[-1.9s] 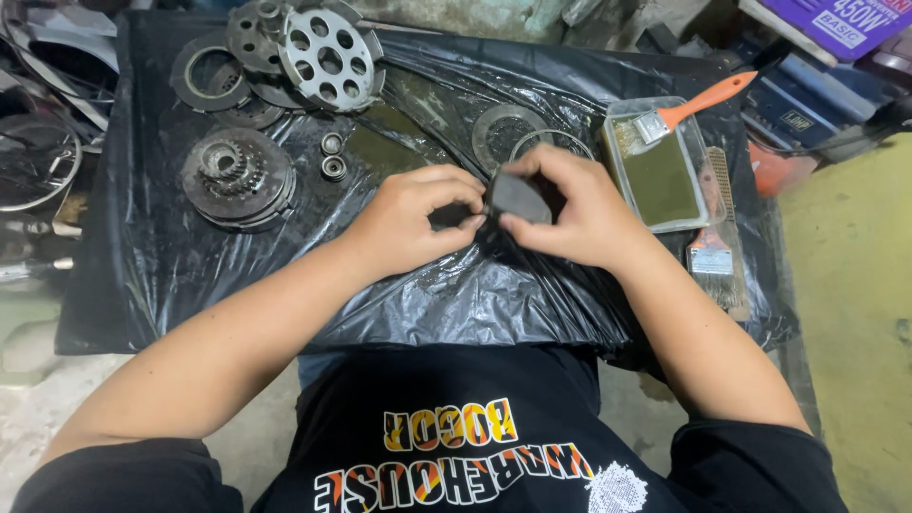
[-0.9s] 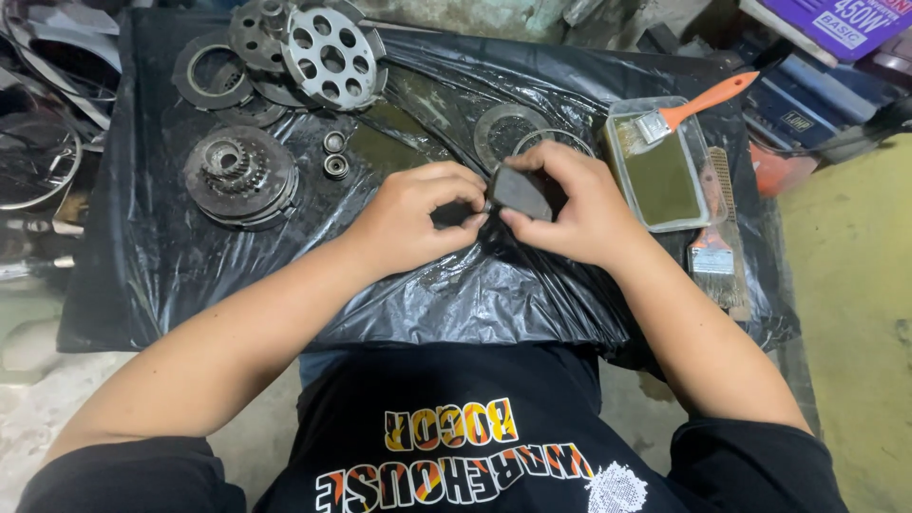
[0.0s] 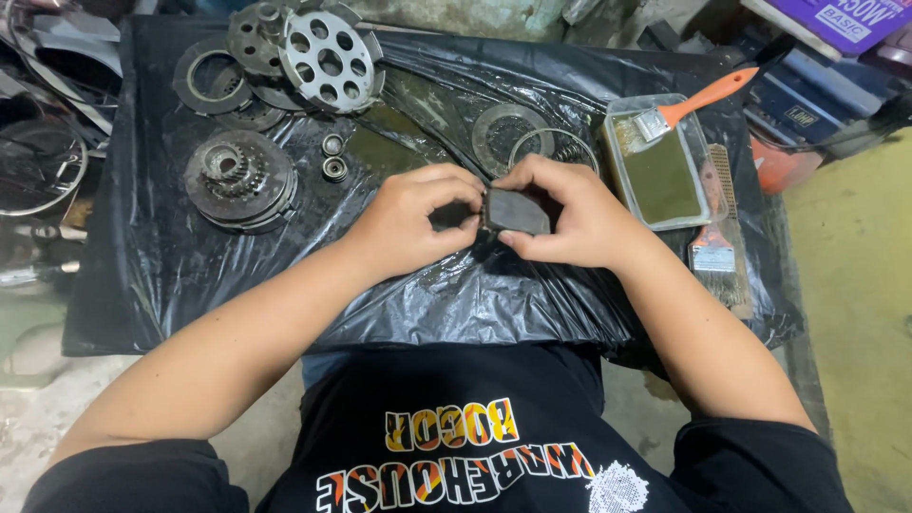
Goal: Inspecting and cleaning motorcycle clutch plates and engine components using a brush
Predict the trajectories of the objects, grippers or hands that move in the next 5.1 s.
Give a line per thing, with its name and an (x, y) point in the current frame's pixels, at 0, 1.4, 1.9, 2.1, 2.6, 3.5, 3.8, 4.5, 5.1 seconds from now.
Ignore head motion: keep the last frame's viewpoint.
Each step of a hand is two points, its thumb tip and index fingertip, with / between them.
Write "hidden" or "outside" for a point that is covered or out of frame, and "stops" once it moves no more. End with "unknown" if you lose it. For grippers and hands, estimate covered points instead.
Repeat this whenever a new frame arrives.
dark gray abrasive block: (517, 212) (516, 205) (523, 206) (522, 198) (521, 187) (520, 186) (524, 187) (517, 205) (516, 209)
small metal clutch roller: (482, 209) (482, 203) (488, 204) (486, 202) (486, 200) (483, 191) (488, 191) (480, 203) (478, 203)
right hand: (500, 231)/(508, 185) (501, 227)/(503, 180) (503, 225)/(507, 180) (504, 223)/(506, 173) (505, 211)/(508, 163) (504, 215)/(508, 163) (503, 215)/(509, 164) (503, 224)/(505, 173) (500, 231)/(501, 181)

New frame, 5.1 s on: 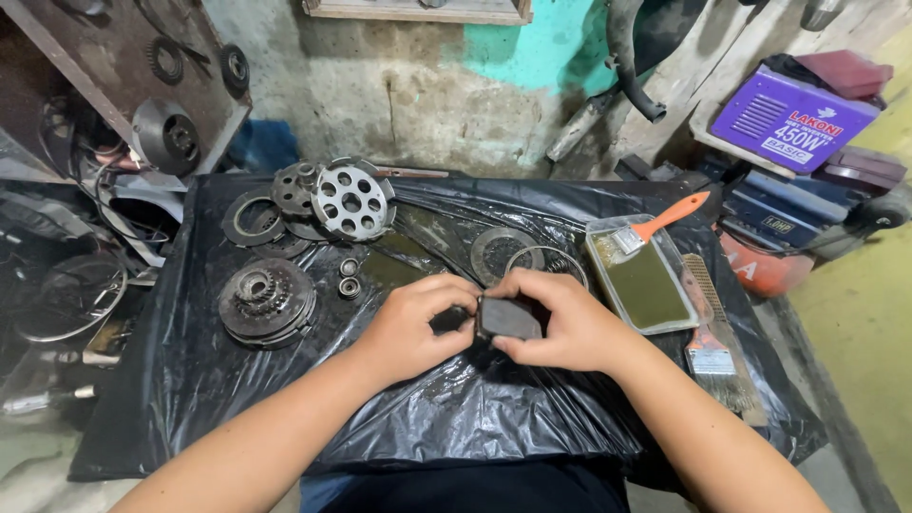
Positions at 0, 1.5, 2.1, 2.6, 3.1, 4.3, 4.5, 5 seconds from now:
dark gray abrasive block: (509, 319) (508, 304) (511, 301) (508, 311) (509, 301) (496, 317) (498, 312) (503, 298)
small metal clutch roller: (475, 315) (478, 310) (475, 303) (475, 303) (475, 293) stops
left hand: (473, 321)/(476, 315) (474, 325)/(474, 318) (471, 316)/(470, 310) (471, 311)/(473, 306) (471, 302)/(475, 297) (466, 288)/(471, 291) stops
right hand: (495, 340)/(494, 295) (494, 326)/(493, 283) (500, 321)/(502, 281) (494, 329)/(495, 284) (494, 324)/(498, 279) (485, 334)/(482, 291) (485, 335)/(481, 291) (488, 326)/(486, 281)

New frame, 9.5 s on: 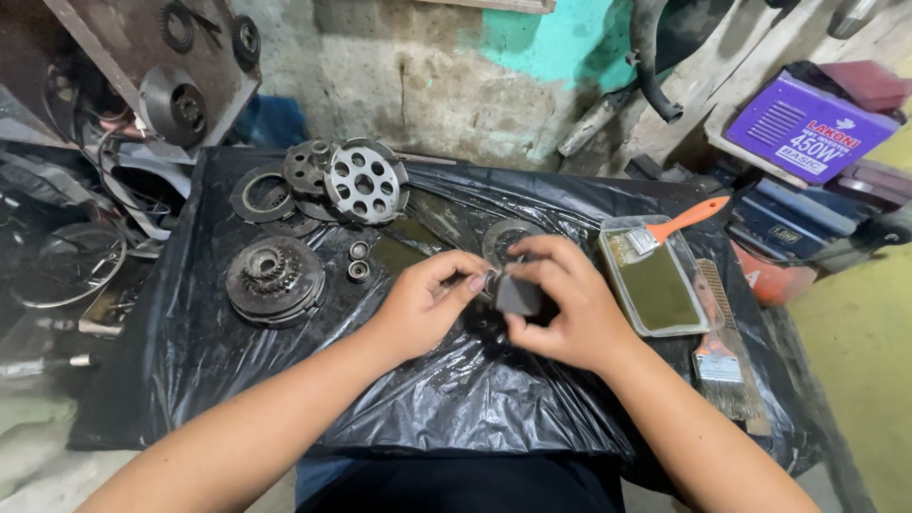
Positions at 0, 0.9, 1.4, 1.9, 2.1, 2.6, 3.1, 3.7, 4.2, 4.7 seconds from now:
dark gray abrasive block: (519, 295) (534, 272) (517, 288) (515, 303) (513, 302) (520, 301) (519, 304) (524, 306) (532, 314) (531, 317)
small metal clutch roller: (489, 278) (475, 263) (483, 267) (487, 274) (486, 279) (488, 287) (493, 287) (495, 294) stops
left hand: (483, 277)/(487, 282) (468, 260)/(465, 253) (479, 274)/(480, 248) (481, 280)/(483, 255) (483, 283)/(484, 261) (486, 291)/(491, 262) (486, 293)/(485, 254) (491, 301)/(494, 268) stops
right hand: (499, 319)/(505, 278) (516, 288)/(524, 244) (500, 308)/(507, 263) (500, 316)/(505, 275) (502, 321)/(500, 282) (501, 324)/(504, 284) (499, 326)/(502, 288) (501, 330)/(509, 294) (512, 332)/(516, 296) (510, 338)/(514, 300)

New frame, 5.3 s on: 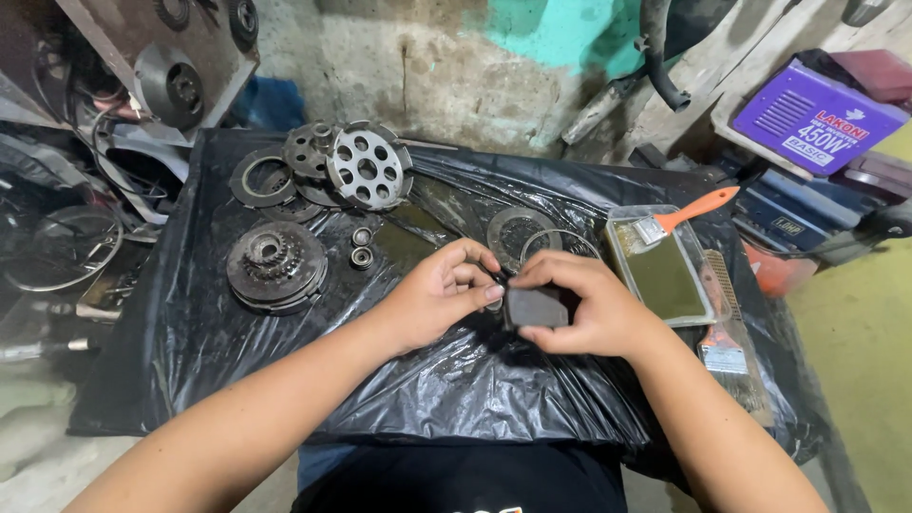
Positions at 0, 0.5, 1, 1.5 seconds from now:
dark gray abrasive block: (536, 308) (531, 297) (540, 279) (543, 272)
left hand: (497, 292)/(496, 264) (495, 282)/(496, 262) (488, 274)/(496, 254) (491, 282)/(501, 257)
right hand: (515, 327)/(518, 287) (514, 315)/(520, 275) (521, 295)/(528, 256) (523, 291)/(532, 247)

